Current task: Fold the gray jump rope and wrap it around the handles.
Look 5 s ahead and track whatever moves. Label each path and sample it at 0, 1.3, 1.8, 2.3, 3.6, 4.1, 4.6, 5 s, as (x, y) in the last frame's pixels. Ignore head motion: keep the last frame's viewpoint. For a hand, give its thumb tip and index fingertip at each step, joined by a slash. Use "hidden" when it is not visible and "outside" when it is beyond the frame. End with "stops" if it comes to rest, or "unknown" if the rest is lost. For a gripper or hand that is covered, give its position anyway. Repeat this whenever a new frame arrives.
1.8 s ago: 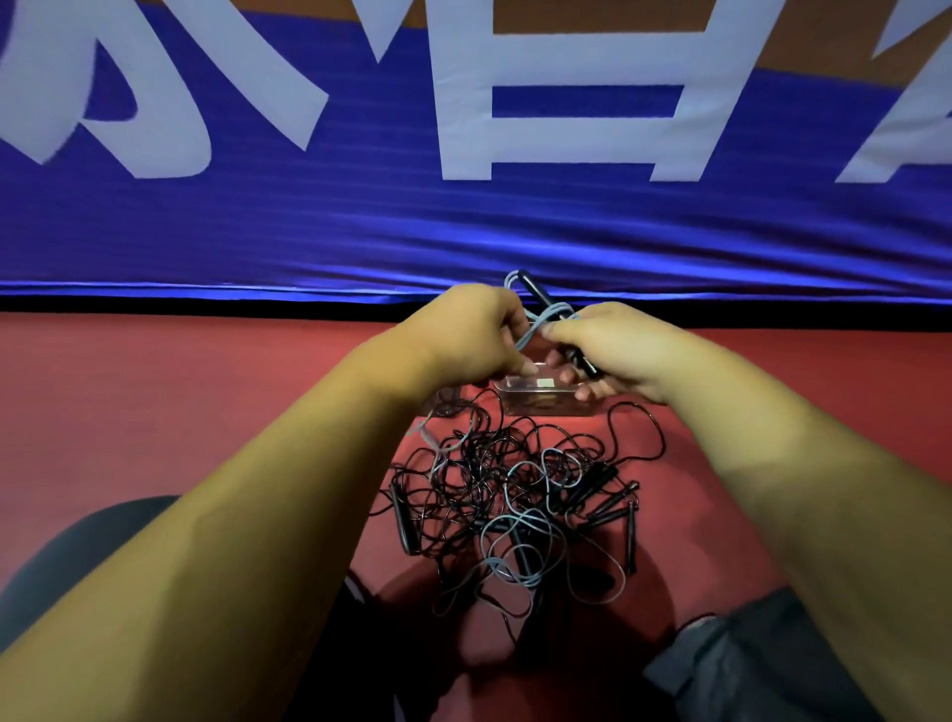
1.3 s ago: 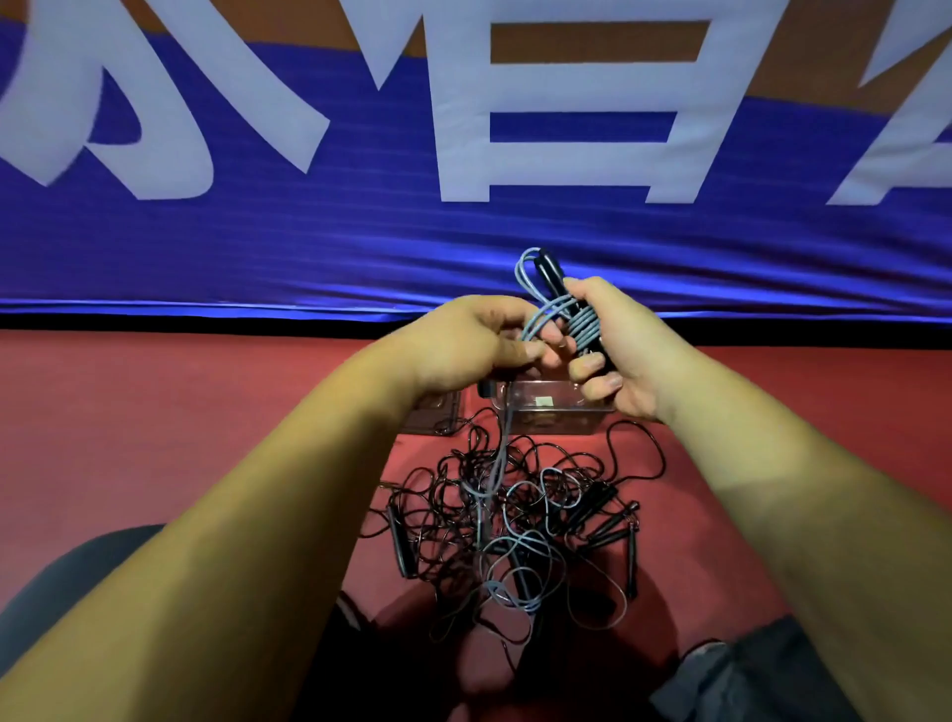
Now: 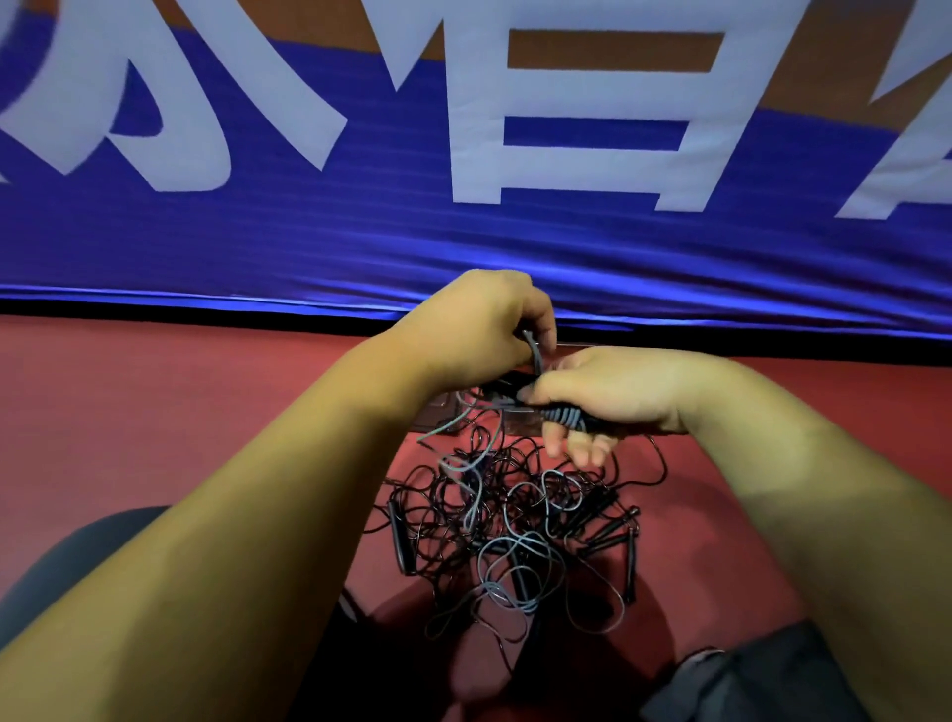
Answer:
gray jump rope with black handles: (553, 408) (571, 321) (560, 332) (562, 414) (573, 350) (592, 332) (599, 321) (582, 348)
left hand: (518, 348)/(548, 347) (523, 348)/(542, 346) (524, 359)/(529, 357) (508, 366)/(534, 360) (597, 393)/(560, 347) (542, 317)/(540, 330) (538, 354)/(550, 347) (547, 383)/(545, 366)
right hand: (520, 397)/(541, 438) (546, 292)/(546, 325) (541, 311)/(534, 343) (527, 414)/(555, 440) (566, 322)/(546, 349) (570, 310)/(564, 327) (580, 282)/(573, 316) (563, 326)/(564, 356)

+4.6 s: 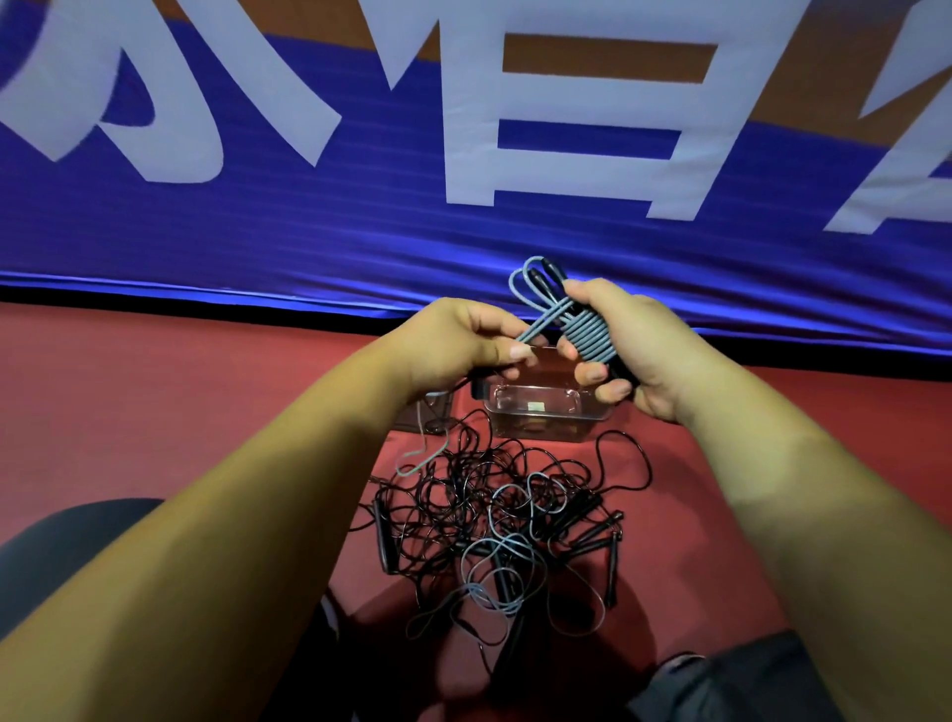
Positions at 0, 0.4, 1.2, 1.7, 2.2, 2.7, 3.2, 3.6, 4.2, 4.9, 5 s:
gray jump rope with black handles: (582, 327) (564, 353) (567, 345) (582, 343) (576, 349) (569, 357) (568, 373) (570, 401) (571, 410) (565, 371) (565, 370)
left hand: (521, 358)/(533, 352) (530, 387)/(529, 370) (531, 360)/(531, 345) (544, 304)/(557, 325) (525, 363)/(539, 383) (512, 382)/(525, 396) (514, 364)/(505, 369) (495, 385)/(497, 384) (513, 367)/(523, 358) (526, 401)/(527, 392) (523, 409)/(519, 396)
right hand: (564, 288)/(557, 322) (545, 331)/(545, 361) (553, 346)/(564, 375) (576, 282)/(545, 324) (550, 301)/(553, 338) (546, 336)/(545, 358) (536, 346)/(541, 398) (537, 382)/(540, 429) (541, 391)/(548, 404) (545, 314)/(541, 364) (544, 313)/(542, 360)

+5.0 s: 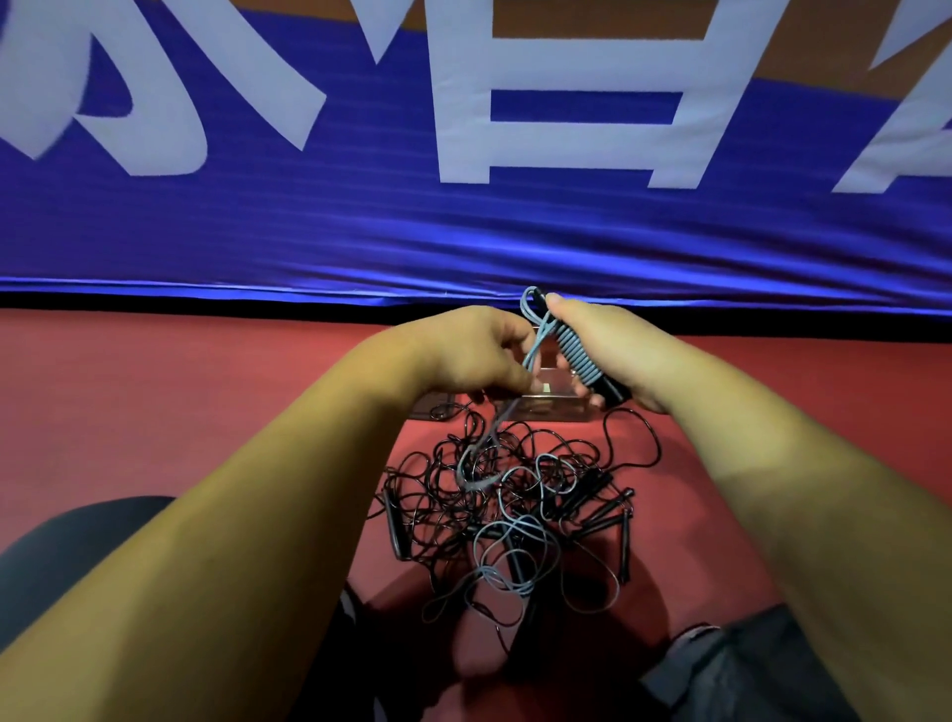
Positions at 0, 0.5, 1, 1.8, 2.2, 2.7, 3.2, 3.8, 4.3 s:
gray jump rope with black handles: (571, 350) (576, 349) (581, 340) (570, 338) (559, 390) (573, 407) (574, 364) (580, 354) (569, 370)
left hand: (530, 391)/(525, 379) (520, 356)/(517, 360) (513, 406)/(531, 383) (506, 377)/(486, 385) (493, 369)/(498, 376) (514, 375)/(524, 366) (528, 385)/(496, 380) (520, 308)/(528, 338) (502, 380)/(505, 387)
right hand: (547, 292)/(547, 340) (555, 304)/(551, 339) (562, 298)/(558, 332) (541, 294)/(543, 325) (516, 356)/(522, 405) (533, 384)/(547, 411) (543, 308)/(546, 351) (553, 298)/(548, 341) (535, 315)/(532, 365)

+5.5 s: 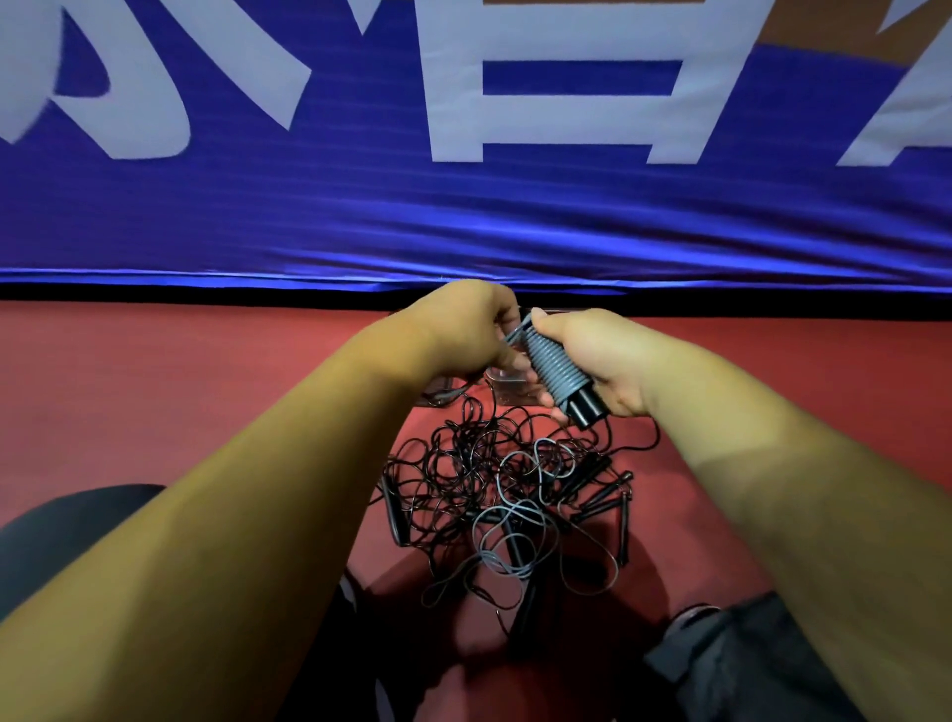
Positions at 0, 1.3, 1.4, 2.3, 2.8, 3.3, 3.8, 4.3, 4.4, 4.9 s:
gray jump rope with black handles: (555, 368) (547, 357) (544, 360) (556, 407) (561, 367) (549, 344) (539, 352) (548, 346) (545, 348) (545, 365)
left hand: (522, 366)/(510, 340) (469, 357)/(495, 365) (471, 371)/(489, 373) (499, 340)/(539, 329) (542, 273)/(537, 285) (511, 308)/(503, 313) (494, 307)/(495, 288) (503, 311)/(526, 293) (500, 309)/(510, 291) (496, 313)/(498, 289)
right hand: (528, 314)/(519, 361) (515, 305)/(510, 357) (511, 306)/(507, 357) (491, 371)/(513, 420) (516, 312)/(516, 344) (532, 273)/(520, 326) (525, 287)/(515, 311) (537, 284)/(519, 303) (533, 286)/(517, 308) (520, 303)/(501, 320)

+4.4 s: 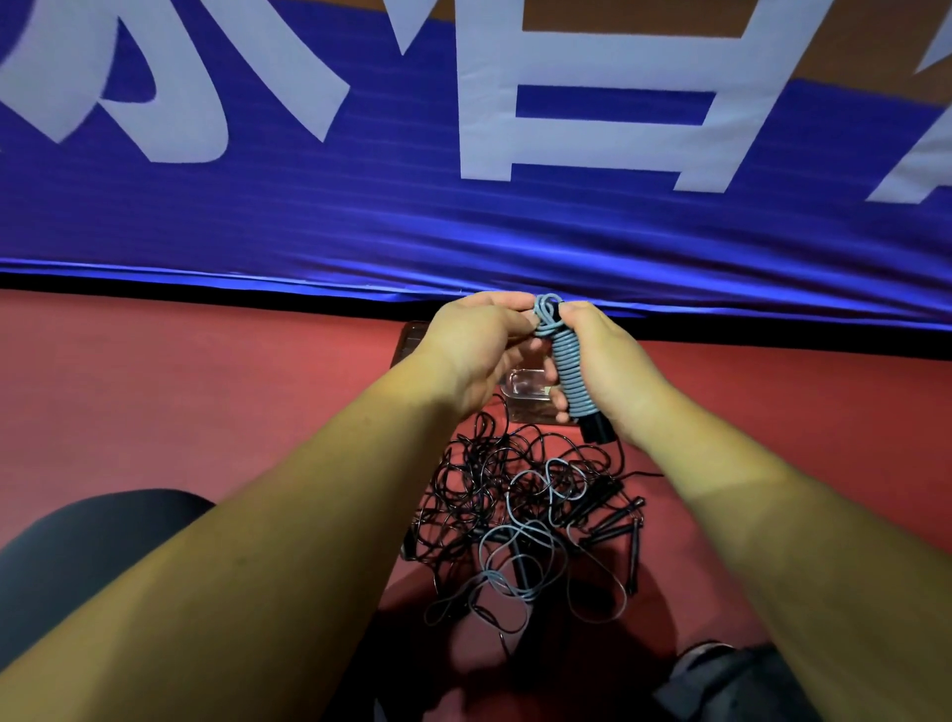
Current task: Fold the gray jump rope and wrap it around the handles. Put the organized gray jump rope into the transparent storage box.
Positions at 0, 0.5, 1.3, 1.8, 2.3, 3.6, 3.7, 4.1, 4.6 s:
gray jump rope with black handles: (571, 371) (570, 388) (584, 365) (571, 328) (553, 360) (529, 367) (526, 368) (526, 378) (526, 378)
left hand: (527, 330)/(538, 312) (523, 333)/(526, 309) (530, 295)/(539, 286) (531, 271)/(540, 263) (540, 280)/(538, 285) unknown
right hand: (562, 308)/(544, 329) (548, 324)/(527, 341) (540, 321)/(544, 333) (533, 317)/(553, 340) (529, 346)/(562, 343) (538, 372)/(534, 366) (539, 368)/(531, 365) (550, 378)/(538, 377) (572, 506)/(574, 512)

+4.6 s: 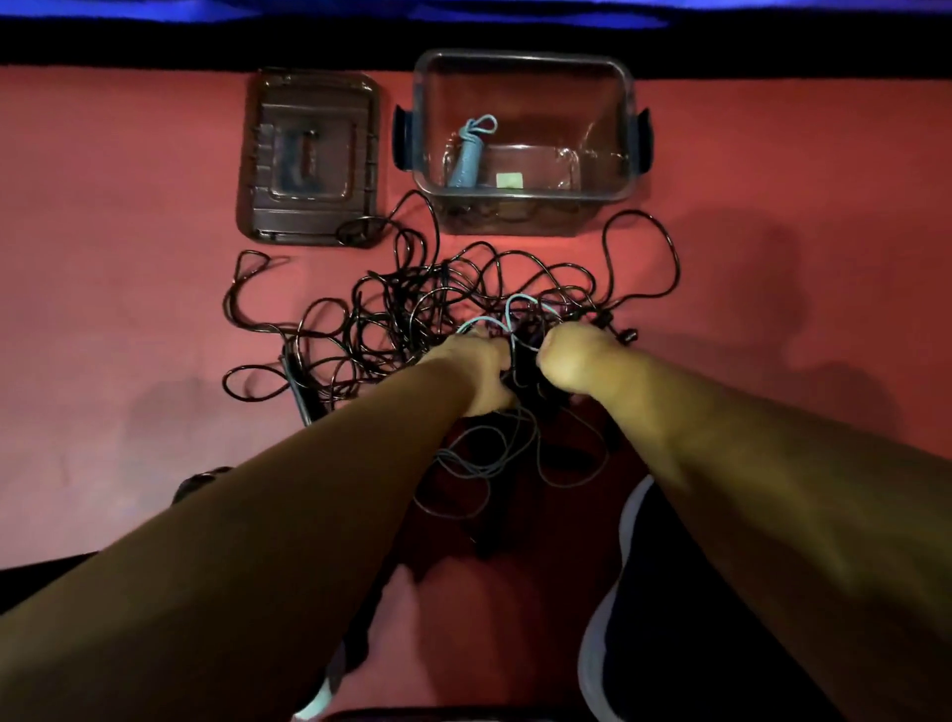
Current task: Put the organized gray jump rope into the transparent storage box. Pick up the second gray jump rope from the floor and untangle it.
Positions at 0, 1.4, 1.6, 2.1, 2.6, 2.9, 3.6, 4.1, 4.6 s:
gray jump rope with black handles: (503, 417) (471, 445) (437, 444) (374, 469) (445, 564) (397, 518) (442, 305) (427, 288) (584, 347)
left hand: (514, 405)/(505, 365) (550, 230)/(569, 251) (505, 177)/(539, 208) unknown
right hand: (544, 361)/(546, 365) (579, 216)/(534, 214) (617, 172)/(504, 127) unknown

